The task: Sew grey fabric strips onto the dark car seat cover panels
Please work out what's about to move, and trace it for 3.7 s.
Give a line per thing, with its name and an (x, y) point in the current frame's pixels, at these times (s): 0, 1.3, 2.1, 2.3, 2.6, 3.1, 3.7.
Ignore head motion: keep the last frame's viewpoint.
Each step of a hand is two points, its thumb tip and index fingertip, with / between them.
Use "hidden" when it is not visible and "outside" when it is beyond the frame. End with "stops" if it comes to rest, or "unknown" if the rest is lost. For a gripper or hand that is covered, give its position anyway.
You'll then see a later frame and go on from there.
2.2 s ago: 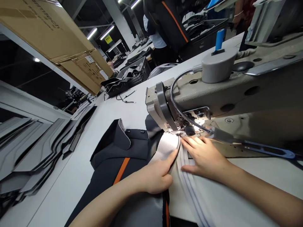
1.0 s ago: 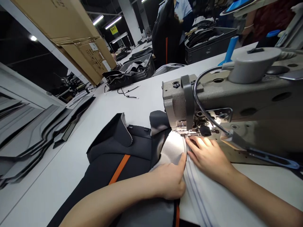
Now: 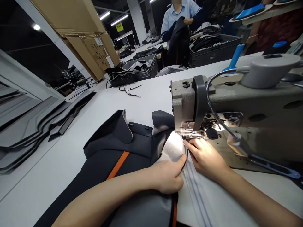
dark car seat cover with orange stripe and grey lining: (134, 163) (125, 199) (138, 182) (136, 177) (136, 168) (137, 168) (136, 165)
pale grey fabric strip with blue lines: (196, 188) (209, 205) (209, 206) (208, 202) (207, 197) (208, 195) (209, 192)
left hand: (181, 180)/(185, 154) outside/(181, 180) (194, 209)/(189, 175) (190, 197)/(188, 170) (187, 184)/(191, 165) (184, 176)/(191, 159) (184, 170)/(189, 152)
right hand: (191, 151)/(184, 143) (196, 157)/(192, 154) (194, 158)/(188, 153) (191, 157)/(188, 148) (190, 153)/(193, 154) (192, 156)/(190, 155) (191, 148)/(191, 150)

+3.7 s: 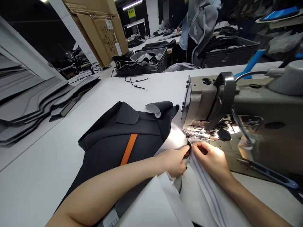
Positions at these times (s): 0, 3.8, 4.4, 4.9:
dark car seat cover with orange stripe and grey lining: (137, 154) (136, 150) (133, 149) (132, 157)
pale grey fabric strip with blue lines: (205, 188) (208, 173) (221, 200) (206, 184)
left hand: (185, 165)/(190, 150) (148, 131)/(151, 117) (168, 174)/(185, 153) (181, 189)/(188, 152)
right hand: (194, 145)/(193, 148) (178, 163)/(177, 177) (203, 159)/(192, 143) (202, 151)/(190, 143)

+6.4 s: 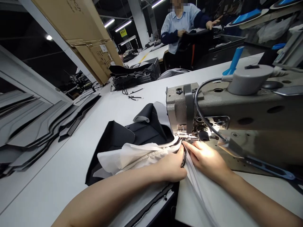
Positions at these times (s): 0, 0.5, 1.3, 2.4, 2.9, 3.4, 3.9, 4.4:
dark car seat cover with orange stripe and grey lining: (135, 161) (137, 164) (138, 160) hidden (137, 142) (140, 150) (142, 157) (142, 157)
pale grey fabric strip with blue lines: (199, 186) (201, 186) (199, 190) (193, 195) (193, 195) (193, 195) (194, 190) (195, 190)
left hand: (183, 173)/(182, 143) (181, 180)/(182, 151) (184, 170)/(183, 146) unknown
right hand: (192, 151)/(185, 143) (191, 152)/(195, 160) (189, 150)/(182, 145) unknown

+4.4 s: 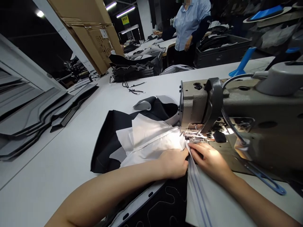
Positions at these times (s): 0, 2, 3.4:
dark car seat cover with orange stripe and grey lining: (144, 153) hidden (148, 146)
pale grey fabric strip with blue lines: (198, 189) (202, 191) (205, 188)

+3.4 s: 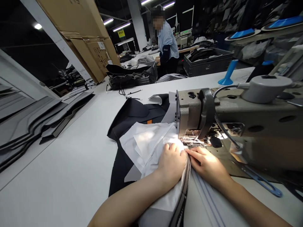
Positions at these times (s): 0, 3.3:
dark car seat cover with orange stripe and grey lining: (147, 154) (117, 200)
pale grey fabric strip with blue lines: (207, 197) outside
black-handled scissors: (294, 192) (209, 217)
left hand: (183, 156)/(182, 156) (161, 182)/(162, 183)
right hand: (191, 156)/(184, 151) (214, 213)/(204, 192)

